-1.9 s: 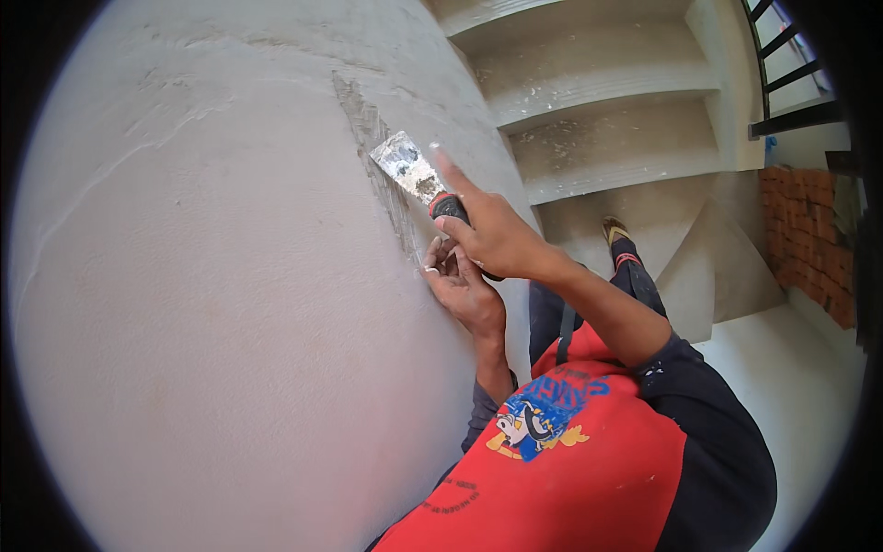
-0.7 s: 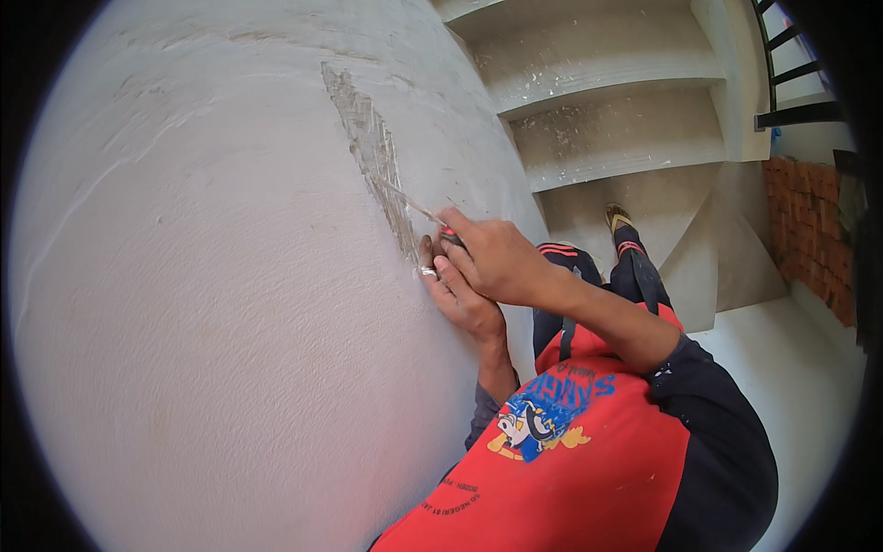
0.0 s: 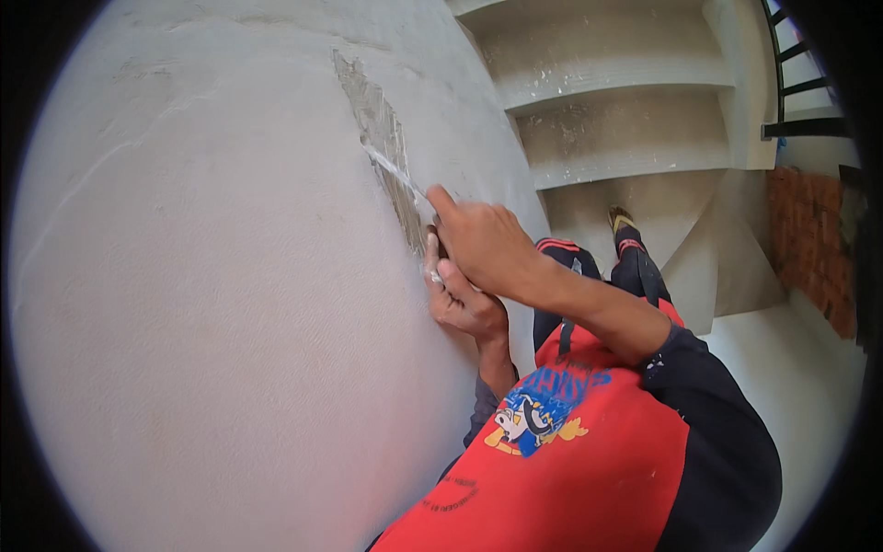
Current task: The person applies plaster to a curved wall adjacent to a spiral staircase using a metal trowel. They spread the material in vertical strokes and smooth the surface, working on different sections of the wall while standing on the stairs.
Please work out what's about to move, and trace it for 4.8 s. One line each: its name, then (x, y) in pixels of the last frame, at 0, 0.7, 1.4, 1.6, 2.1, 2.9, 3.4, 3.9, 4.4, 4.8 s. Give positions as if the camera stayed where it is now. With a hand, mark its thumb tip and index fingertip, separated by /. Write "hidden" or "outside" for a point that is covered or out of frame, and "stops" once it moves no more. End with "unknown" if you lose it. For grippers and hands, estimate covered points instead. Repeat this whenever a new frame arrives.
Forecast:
metal putty knife with black and red handle: (426, 201) (426, 203) (431, 202) (423, 202) (420, 184) (413, 172) (408, 141) (419, 175) (634, 249) (682, 220)
left hand: (441, 268)/(431, 238) (512, 265)/(509, 256) (536, 278)/(533, 274) (535, 275)/(532, 271) (538, 280)/(535, 276) (538, 283)/(537, 284) (537, 279)/(538, 278) (531, 281)/(533, 280) (533, 281)/(536, 282) (547, 269)/(540, 266)
right hand: (442, 242)/(447, 213) (451, 232)/(443, 200) (462, 232)/(436, 190) (460, 229)/(433, 187) (458, 218)/(430, 178) (448, 212)/(423, 174) (432, 179)/(409, 140) (450, 202)/(428, 164) (629, 268)/(634, 242) (678, 239)/(681, 212)

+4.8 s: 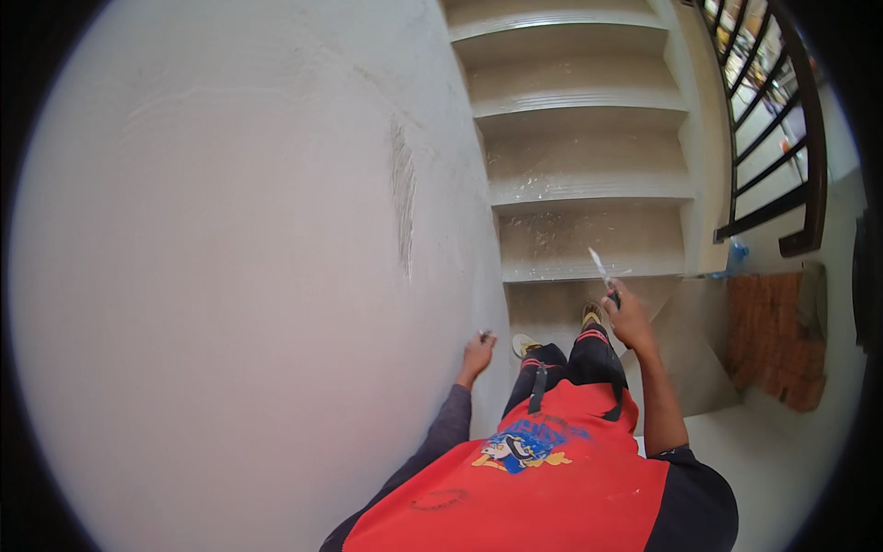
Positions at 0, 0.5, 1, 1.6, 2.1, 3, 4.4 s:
metal putty knife with black and red handle: (611, 288) (626, 265) (652, 207) (605, 273) (463, 302) (448, 303) (446, 306)
left hand: (495, 336)/(489, 335) (436, 348)/(433, 348) (354, 457)/(330, 494) (313, 463)/(291, 525) (300, 492)/(278, 539) (297, 494)/outside (296, 515)/outside
right hand: (607, 303)/(611, 283) (629, 277)/(621, 259) (654, 217)/(650, 209) (603, 282)/(604, 277) (461, 306)/(470, 321) (443, 308)/(453, 326) (440, 307)/(453, 324)

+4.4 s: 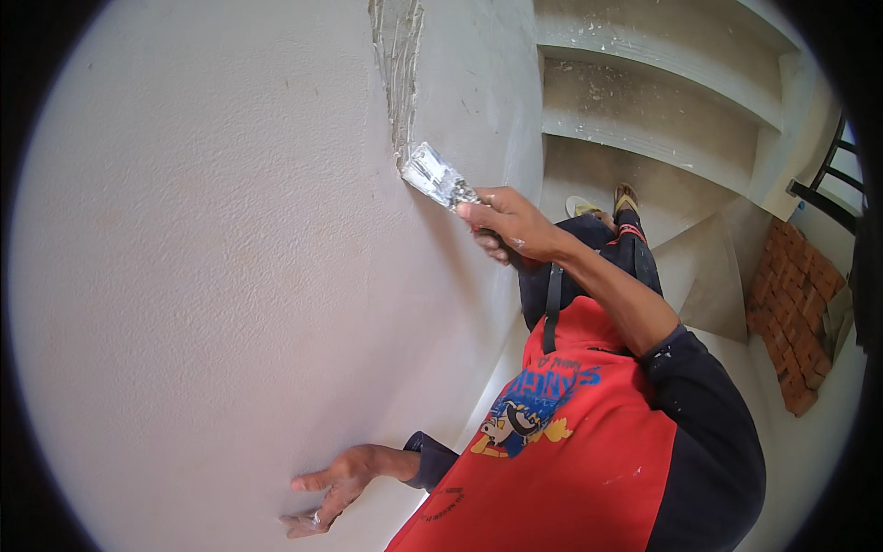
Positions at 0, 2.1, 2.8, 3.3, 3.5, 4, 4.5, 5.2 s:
metal putty knife with black and red handle: (466, 201) (465, 195) (465, 206) (465, 210) (462, 212) (485, 202) (468, 204) (485, 143)
left hand: (288, 482)/(283, 523) (294, 496)/(294, 537) (294, 490)/(293, 530) (297, 492)/(293, 528) (299, 494)/(295, 531) (305, 492)/(297, 531) (304, 492)/(294, 524) (297, 491)/(292, 526)
right hand: (456, 206)/(474, 227) (458, 207)/(479, 222) (458, 208)/(472, 236) (459, 213)/(471, 239) (452, 214)/(469, 242) (477, 202)/(485, 233) (460, 209)/(478, 240) (475, 143)/(492, 182)

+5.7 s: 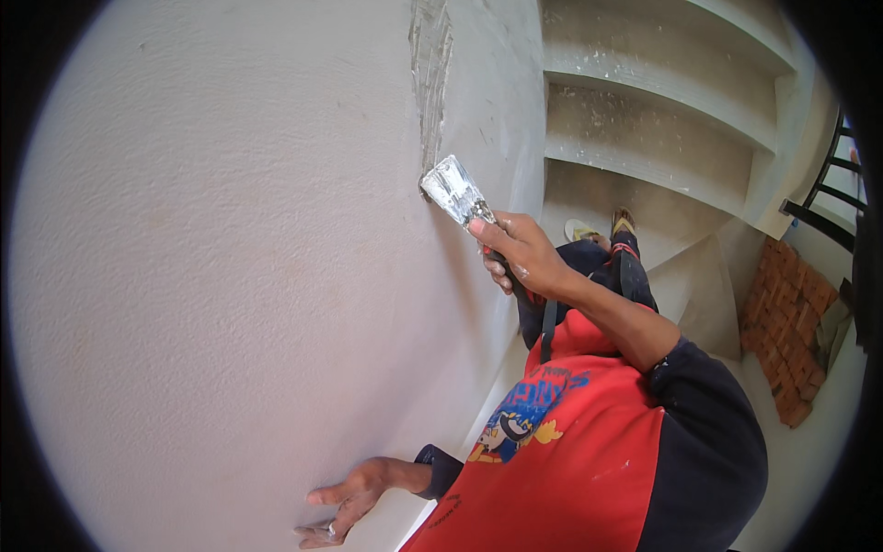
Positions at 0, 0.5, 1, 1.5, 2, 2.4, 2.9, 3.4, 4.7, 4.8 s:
metal putty knife with black and red handle: (481, 219) (481, 220) (476, 208) (472, 223) (487, 234) (482, 214) (489, 188) (484, 210) (489, 192) (480, 198)
left hand: (305, 496)/(296, 530) (305, 496)/(296, 527) (298, 483)/(288, 517) (300, 492)/(289, 524) (305, 483)/(294, 518) (308, 478)/(297, 509) (304, 473)/(288, 509) (305, 472)/(294, 506) (306, 488)/(301, 525) (307, 488)/(299, 524)
right hand: (474, 222)/(488, 250) (471, 220)/(490, 253) (473, 204)/(485, 237) (463, 221)/(478, 253) (476, 228)/(487, 257) (474, 211)/(488, 243) (478, 192)/(492, 227) (481, 192)/(490, 237) (481, 190)/(497, 223) (472, 194)/(492, 227)

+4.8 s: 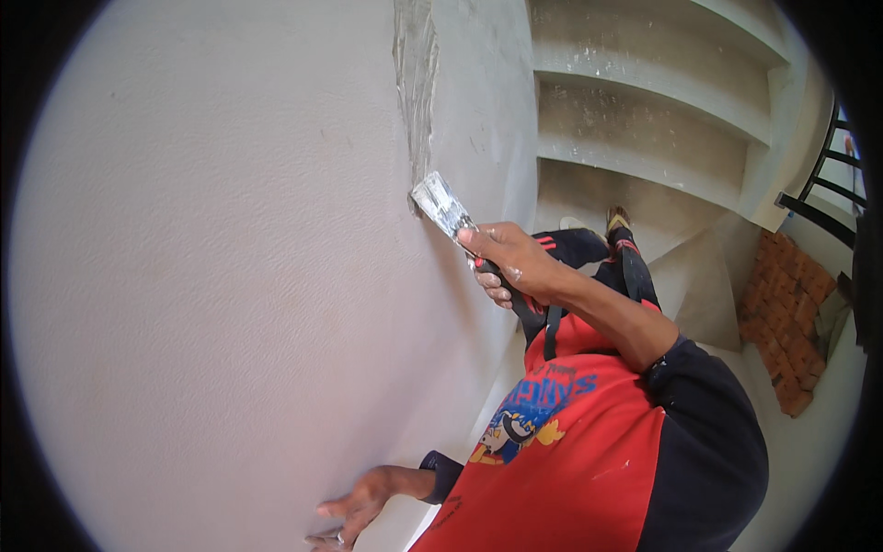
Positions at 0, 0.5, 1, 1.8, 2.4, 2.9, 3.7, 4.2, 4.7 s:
metal putty knife with black and red handle: (466, 235) (478, 221) (472, 219) (485, 210) (471, 219) (503, 171) (479, 203) (474, 198) (473, 206)
right hand: (458, 232)/(478, 262) (472, 218)/(487, 251) (463, 220)/(476, 252) (476, 212)/(486, 242) (466, 214)/(480, 250) (499, 171)/(509, 208) (469, 199)/(490, 226) (466, 187)/(479, 223) (465, 203)/(486, 231)

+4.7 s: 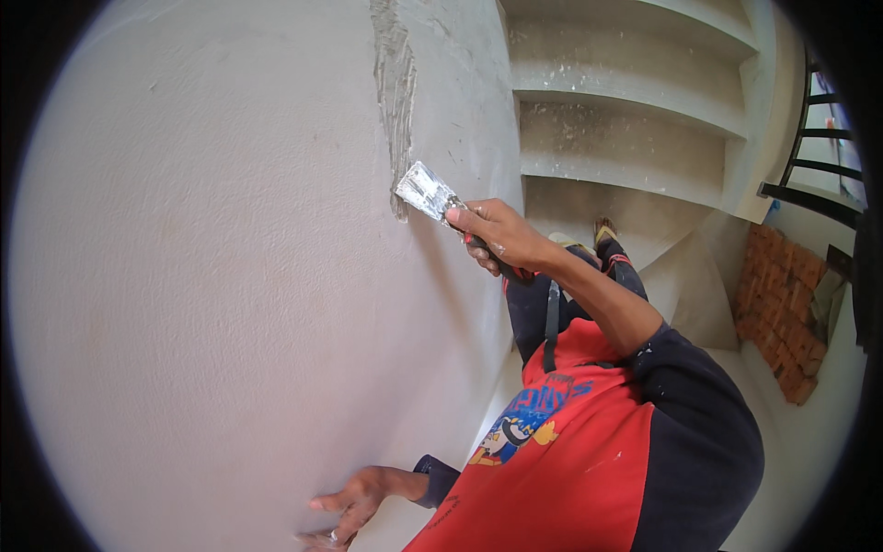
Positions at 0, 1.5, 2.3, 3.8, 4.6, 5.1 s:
metal putty knife with black and red handle: (457, 215) (458, 221) (465, 217) (471, 187) (457, 206) (451, 209)
left hand: (305, 503)/(298, 535) (311, 518)/(303, 551) (311, 517)/outside (307, 501)/(296, 531) (304, 503)/(294, 537) (304, 509)/(296, 542)
right hand: (449, 212)/(470, 239) (453, 218)/(469, 249) (458, 206)/(476, 244) (472, 167)/(479, 210) (449, 203)/(470, 234) (443, 207)/(465, 240)

